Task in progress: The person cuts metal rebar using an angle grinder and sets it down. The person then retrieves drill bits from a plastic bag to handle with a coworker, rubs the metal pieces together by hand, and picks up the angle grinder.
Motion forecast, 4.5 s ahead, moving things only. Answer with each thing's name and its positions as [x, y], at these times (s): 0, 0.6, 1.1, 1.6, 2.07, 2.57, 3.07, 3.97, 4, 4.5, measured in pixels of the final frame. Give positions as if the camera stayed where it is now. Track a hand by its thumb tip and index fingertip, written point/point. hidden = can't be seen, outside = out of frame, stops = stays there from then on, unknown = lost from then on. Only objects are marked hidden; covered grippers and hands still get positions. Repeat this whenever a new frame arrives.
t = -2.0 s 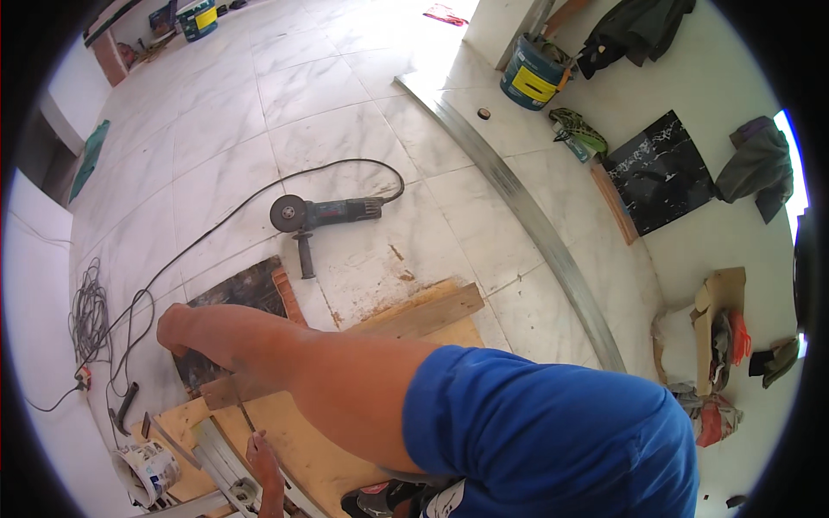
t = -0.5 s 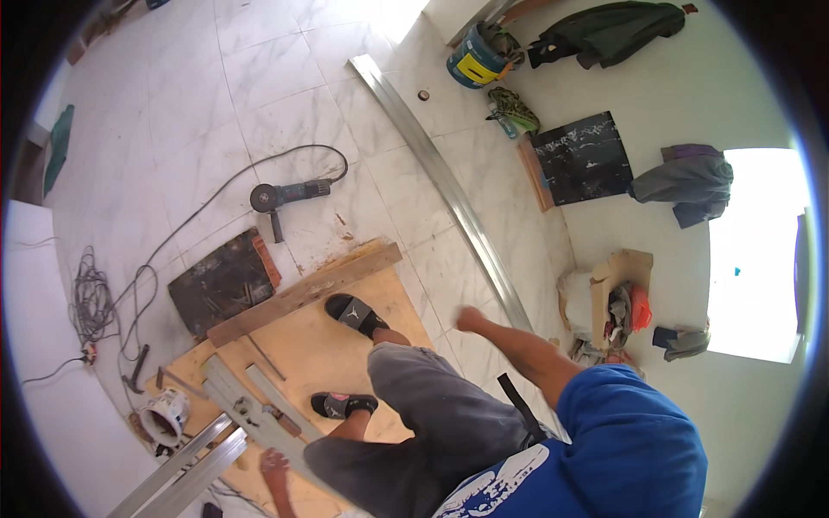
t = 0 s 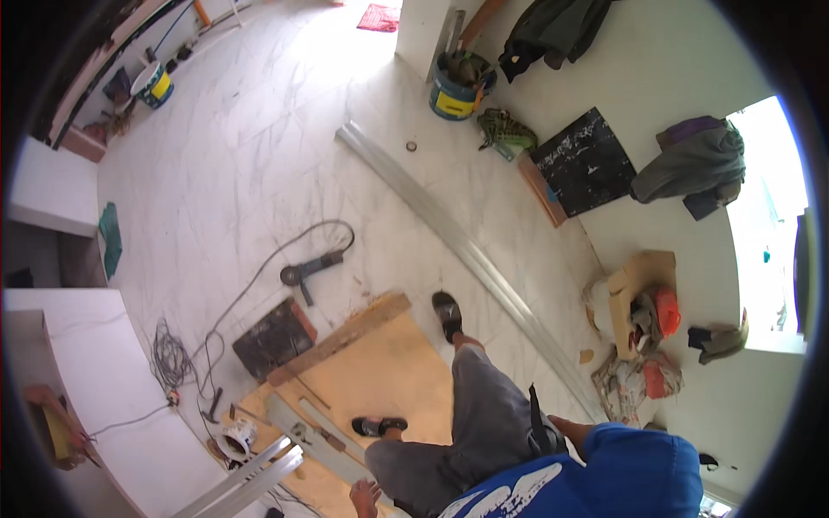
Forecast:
small roll of black tape: [411, 145] [411, 145] [411, 145] [411, 145] [411, 145] [443, 122] [504, 51] [494, 53] stops
left hand: [364, 476]/[366, 477] [396, 312]/[396, 312] [392, 243]/[394, 254] [407, 139]/[402, 143] [413, 169]/[401, 169] [439, 120]/[437, 122] [500, 50]/[492, 52] [516, 47]/[510, 49] [514, 49]/[506, 52] [495, 115]/[490, 118]
right hand: [541, 432]/[540, 430] [539, 285]/[532, 292] [520, 201]/[518, 211] [494, 182]/[494, 186] [508, 141]/[504, 137] [524, 66]/[526, 70] [521, 52]/[526, 58] [529, 48]/[536, 54] [527, 49]/[533, 55] [509, 54]/[514, 59]

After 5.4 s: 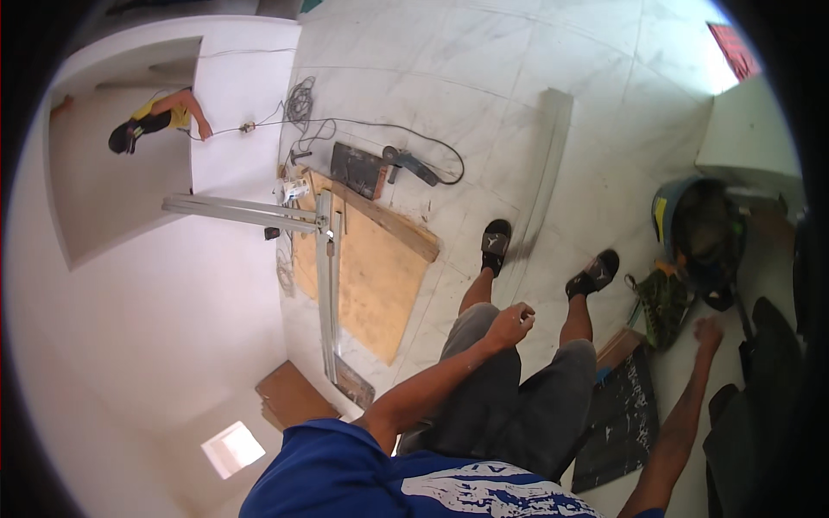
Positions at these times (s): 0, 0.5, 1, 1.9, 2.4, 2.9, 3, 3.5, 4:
angle grinder: [409, 163] [409, 163] [409, 163] [409, 163] [409, 163] [409, 163] [409, 163] [405, 157] [423, 150]
left hand: [534, 315]/[532, 309] [453, 290]/[456, 283] [397, 344]/[403, 340] [354, 233]/[364, 230] [383, 195]/[392, 192] [355, 228]/[369, 229] [357, 226]/[369, 226] [368, 133]/[373, 135] [353, 130]/[359, 133]
right hand: [710, 309]/[702, 315] [616, 359]/[617, 361] [611, 287]/[615, 282] [446, 22]/[459, 27] outside [355, 59]/[364, 56] [348, 74]/[355, 69] [404, 136]/[393, 142] [418, 141]/[412, 146]

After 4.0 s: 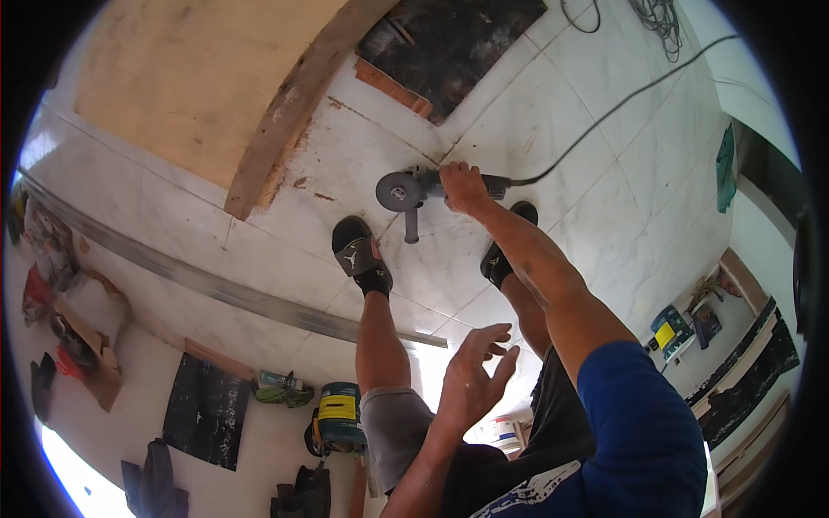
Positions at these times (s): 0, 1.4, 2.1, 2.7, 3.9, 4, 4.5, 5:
angle grinder: [434, 185] hidden hidden hidden outside outside outside outside
left hand: [514, 347]/[506, 322] [268, 417]/[276, 399] unknown
right hand: [453, 187]/[449, 168] [792, 322]/[792, 296] unknown

